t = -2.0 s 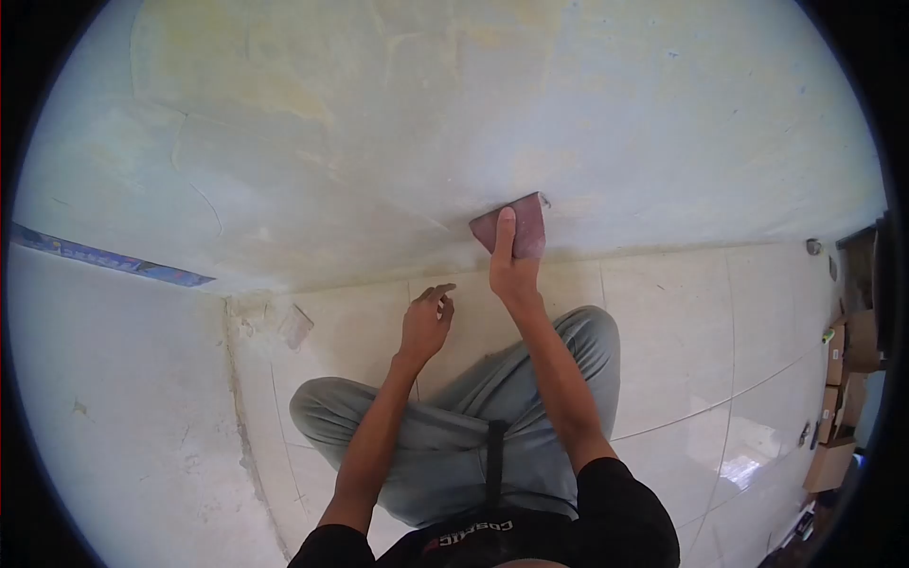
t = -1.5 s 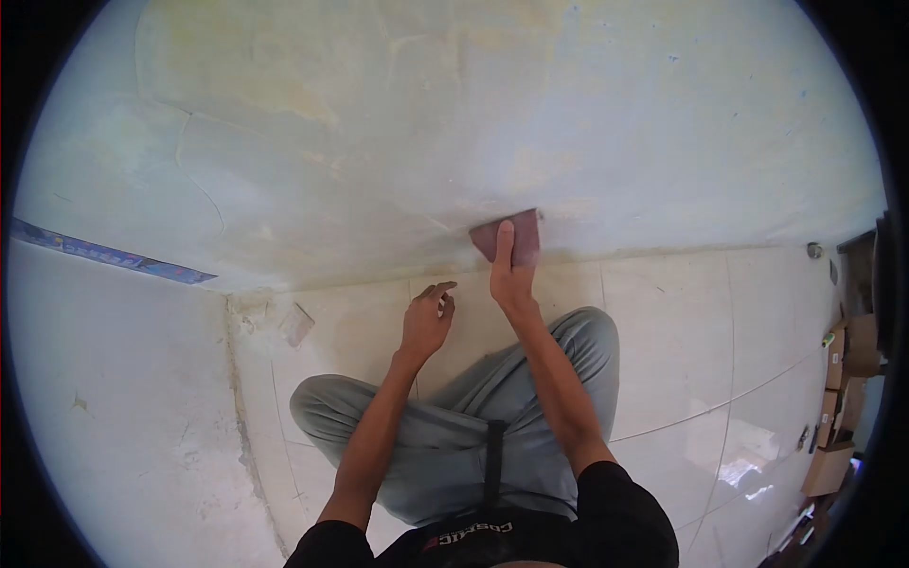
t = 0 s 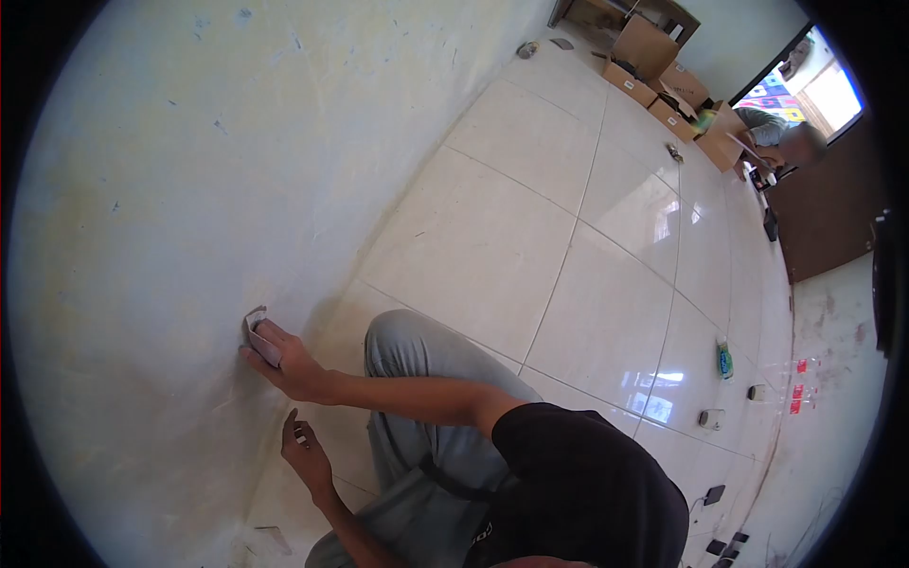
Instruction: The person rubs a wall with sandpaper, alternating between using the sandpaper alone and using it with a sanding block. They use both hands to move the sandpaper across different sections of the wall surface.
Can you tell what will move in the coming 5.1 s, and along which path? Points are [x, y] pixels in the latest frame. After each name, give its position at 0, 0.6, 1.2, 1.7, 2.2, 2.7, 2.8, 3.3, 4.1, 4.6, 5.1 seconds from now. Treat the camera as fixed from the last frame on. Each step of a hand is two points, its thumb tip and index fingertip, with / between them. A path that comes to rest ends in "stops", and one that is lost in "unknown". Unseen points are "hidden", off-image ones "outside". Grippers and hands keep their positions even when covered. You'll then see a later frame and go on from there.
folded reddish-brown sandpaper: [261, 338] [260, 339] [263, 341] [261, 338] [264, 336] [272, 345] [268, 350] [259, 359] [252, 332] [250, 327] [251, 338]
right hand: [245, 348]/[258, 343] [250, 353]/[254, 337] [250, 351]/[252, 343] [251, 350]/[244, 337] [253, 345]/[250, 338] [258, 350]/[254, 340] [255, 355]/[249, 345] [253, 368]/[248, 363] [243, 345]/[238, 340] [237, 332]/[233, 326] [238, 335]/[234, 331]

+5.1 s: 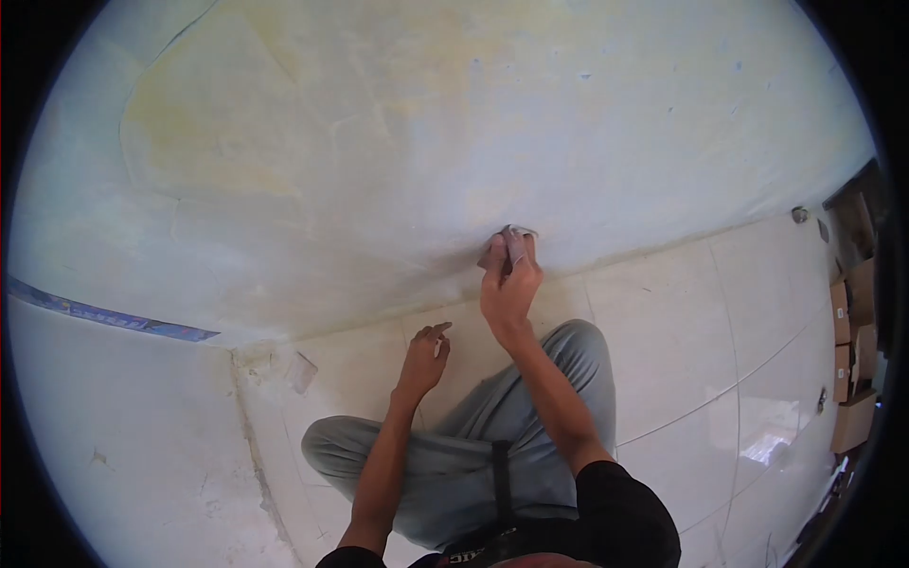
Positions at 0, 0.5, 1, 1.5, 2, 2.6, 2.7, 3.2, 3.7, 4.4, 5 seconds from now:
folded reddish-brown sandpaper: [508, 248] [514, 245] [504, 259] [498, 260] [523, 245] [533, 239] [495, 256] [514, 255] [538, 231] [545, 231] [553, 225]
right hand: [501, 237]/[499, 230] [515, 228]/[512, 225] [502, 241]/[501, 243] [497, 238]/[495, 238] [513, 233]/[511, 231] [534, 221]/[524, 222] [515, 229]/[510, 232] [523, 231]/[515, 239] [548, 208]/[540, 215] [541, 207]/[527, 220] [573, 202]/[555, 214]

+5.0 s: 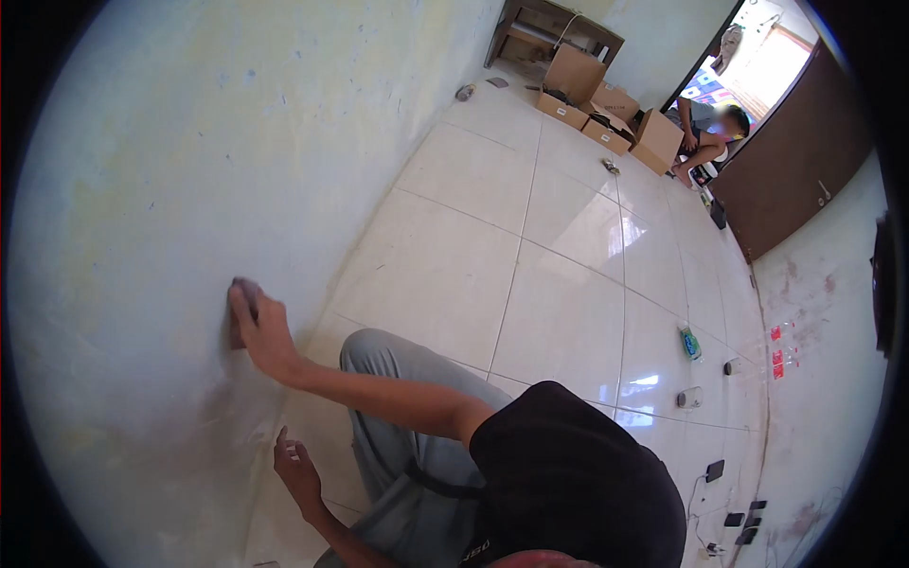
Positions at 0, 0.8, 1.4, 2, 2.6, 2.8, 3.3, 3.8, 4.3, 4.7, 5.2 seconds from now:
folded reddish-brown sandpaper: [243, 311] [230, 359] [232, 360] [229, 369] [232, 347] [233, 339] [231, 368] [238, 380] [249, 335] [243, 328] [230, 371]
right hand: [237, 284]/[239, 303] [218, 335]/[228, 353] [214, 338]/[224, 353] [209, 347]/[224, 358] [210, 332]/[231, 349] [217, 308]/[226, 332] [213, 346]/[230, 356] [219, 344]/[236, 359] [236, 316]/[238, 330] [229, 303]/[231, 315] [225, 315]/[229, 334]

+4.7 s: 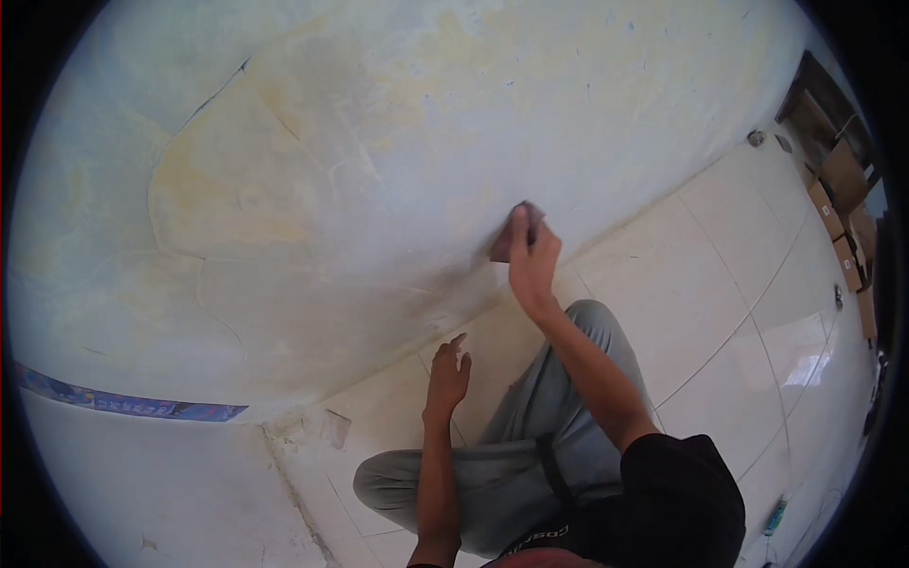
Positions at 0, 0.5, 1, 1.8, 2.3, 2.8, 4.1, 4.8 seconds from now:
folded reddish-brown sandpaper: [517, 233] [479, 260] [503, 245] [494, 246] [481, 294] [535, 326] stops
left hand: [467, 351]/[462, 330] [465, 352]/[461, 331] [466, 354]/[461, 333] [465, 353]/[460, 332] [460, 354]/[456, 335] [470, 353]/[469, 333] outside outside
right hand: [519, 205]/[510, 215] [509, 212]/[497, 229] [486, 228]/[481, 242] [485, 229]/[485, 235] [485, 262]/[486, 266] [529, 305]/[527, 300] [522, 310]/[532, 312] [521, 309]/[536, 315]

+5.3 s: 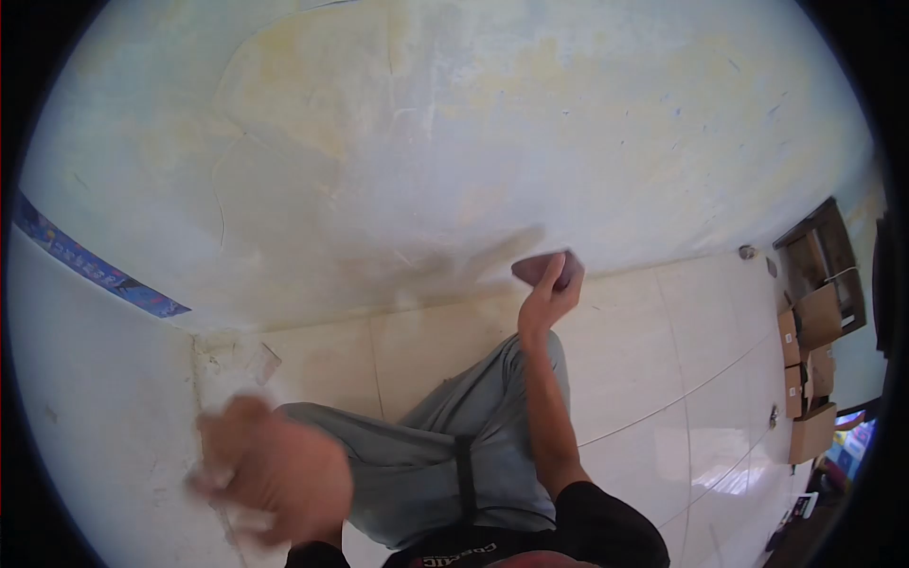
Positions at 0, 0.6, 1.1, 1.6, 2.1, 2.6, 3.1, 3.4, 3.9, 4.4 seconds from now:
folded reddish-brown sandpaper: [548, 270] [479, 251] [521, 229] [541, 224] [538, 229] [515, 238] [498, 241] [498, 242] [497, 244] [529, 226]
left hand: [269, 493]/[214, 432] [419, 335]/[423, 328] [410, 329]/[412, 323] [404, 334]/[408, 327] stops
right hand: [559, 253]/[553, 253] [474, 236]/[480, 232] [472, 240]/[473, 240] [506, 224]/[504, 227] [521, 219]/[516, 224] [514, 222]/[510, 224] [502, 221]/[499, 222] [508, 223]/[506, 225] [503, 224]/[501, 226] [528, 211]/[520, 215]

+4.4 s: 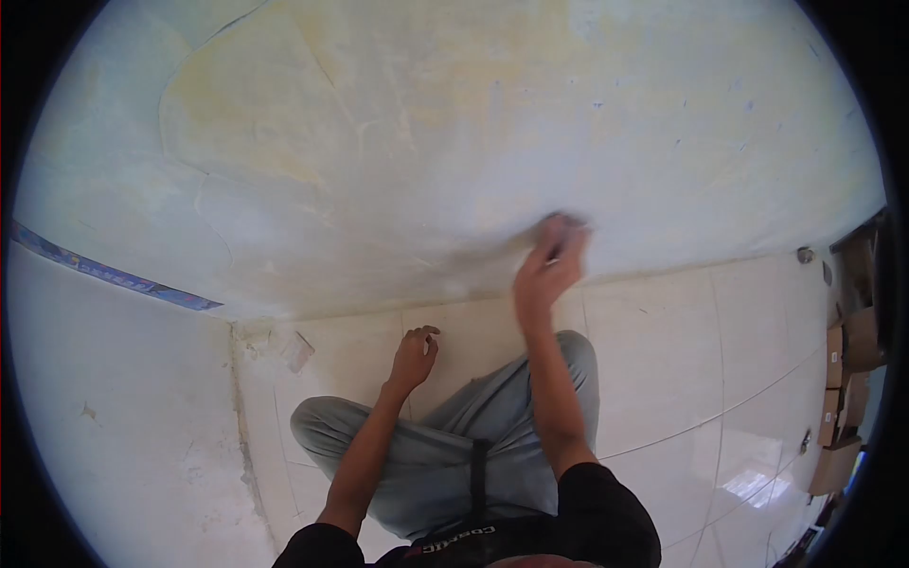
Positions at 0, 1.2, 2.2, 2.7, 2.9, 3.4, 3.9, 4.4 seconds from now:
folded reddish-brown sandpaper: [562, 234] [528, 256] [581, 232] [555, 233] [533, 250] [465, 323] [434, 331] [485, 329]
left hand: [434, 338]/[437, 329] [438, 336]/[441, 326] [437, 340]/[440, 329] [438, 340]/[441, 330] [436, 338]/[439, 328] [435, 342]/[438, 329] [442, 344]/[429, 308] [480, 366]/[484, 324]
right hand: [561, 217]/[552, 220] [528, 230]/[527, 236] [562, 223]/[556, 227] [547, 220]/[543, 223] [535, 222]/[535, 225] [459, 306]/[459, 308] [451, 322]/[439, 327] [484, 313]/[477, 301]

